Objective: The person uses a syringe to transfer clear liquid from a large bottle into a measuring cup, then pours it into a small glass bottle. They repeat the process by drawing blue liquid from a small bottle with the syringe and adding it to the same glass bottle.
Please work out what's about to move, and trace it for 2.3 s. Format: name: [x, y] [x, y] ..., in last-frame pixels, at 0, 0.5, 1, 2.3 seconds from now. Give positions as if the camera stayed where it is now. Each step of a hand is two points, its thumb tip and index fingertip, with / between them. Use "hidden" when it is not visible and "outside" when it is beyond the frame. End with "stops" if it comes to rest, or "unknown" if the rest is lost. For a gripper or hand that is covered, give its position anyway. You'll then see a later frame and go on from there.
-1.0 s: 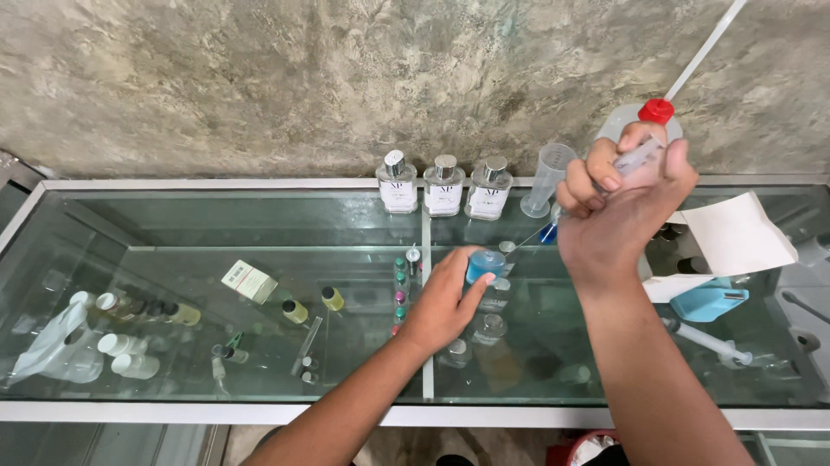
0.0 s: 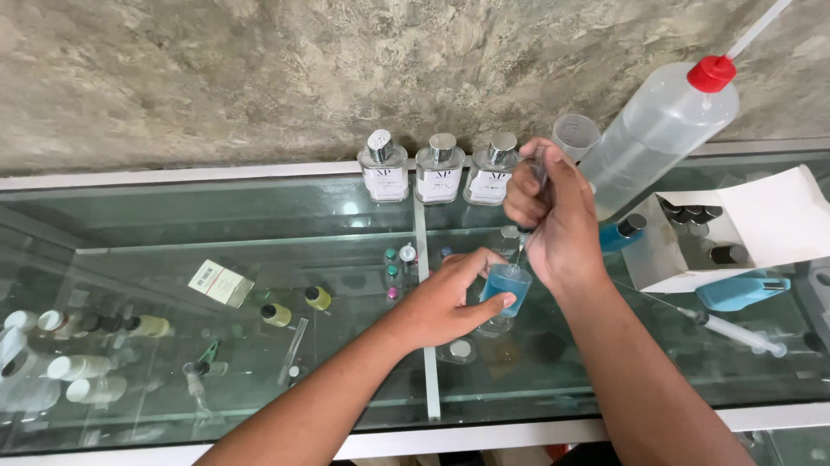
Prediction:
right hand: [551, 152]/[527, 153] [572, 145]/[533, 139] [564, 146]/[539, 146] [573, 153]/[541, 152]

